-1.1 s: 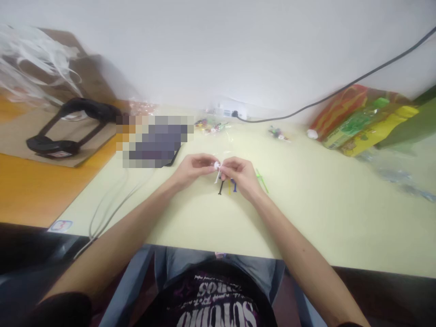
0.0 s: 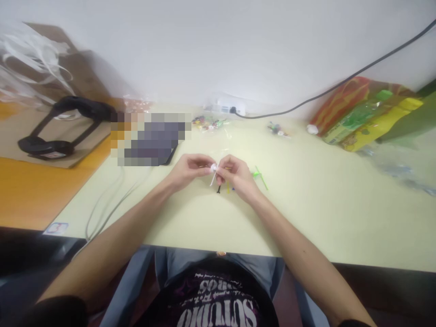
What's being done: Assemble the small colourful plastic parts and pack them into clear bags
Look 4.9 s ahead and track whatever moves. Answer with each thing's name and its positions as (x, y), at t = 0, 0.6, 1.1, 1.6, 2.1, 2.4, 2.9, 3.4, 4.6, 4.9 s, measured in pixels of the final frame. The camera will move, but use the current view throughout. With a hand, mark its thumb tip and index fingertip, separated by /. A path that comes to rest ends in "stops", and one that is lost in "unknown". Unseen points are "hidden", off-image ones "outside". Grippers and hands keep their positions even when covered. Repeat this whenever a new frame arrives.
white plastic stem with round head: (213, 173) (211, 164) (214, 167) (213, 170) (208, 176) (204, 181) (197, 192) stops
black plastic stem: (219, 187) (219, 187) (219, 187) (219, 187) (219, 187) (219, 187) (219, 187) (214, 183) (225, 169) (224, 165)
small round black plastic piece: hidden (220, 175) (220, 175) (220, 175) (220, 176) (219, 175) (215, 164) (207, 156) (220, 169) (220, 171)
left hand: (212, 172)/(215, 165) (212, 171)/(213, 164) (212, 173)/(213, 168) (215, 176)/(215, 170) (221, 181)/(227, 171) (222, 180)/(227, 176) (220, 170)/(219, 161) (212, 160)/(211, 150) (221, 177)/(217, 169) (221, 181)/(221, 168)
right hand: (215, 167)/(221, 170) (228, 169)/(232, 173) (231, 175)/(229, 172) (229, 176)/(226, 170) (225, 180)/(222, 172) (224, 180)/(224, 178) (222, 179)/(220, 181) (219, 179)/(216, 180) (232, 173)/(228, 171) (231, 175)/(228, 170)

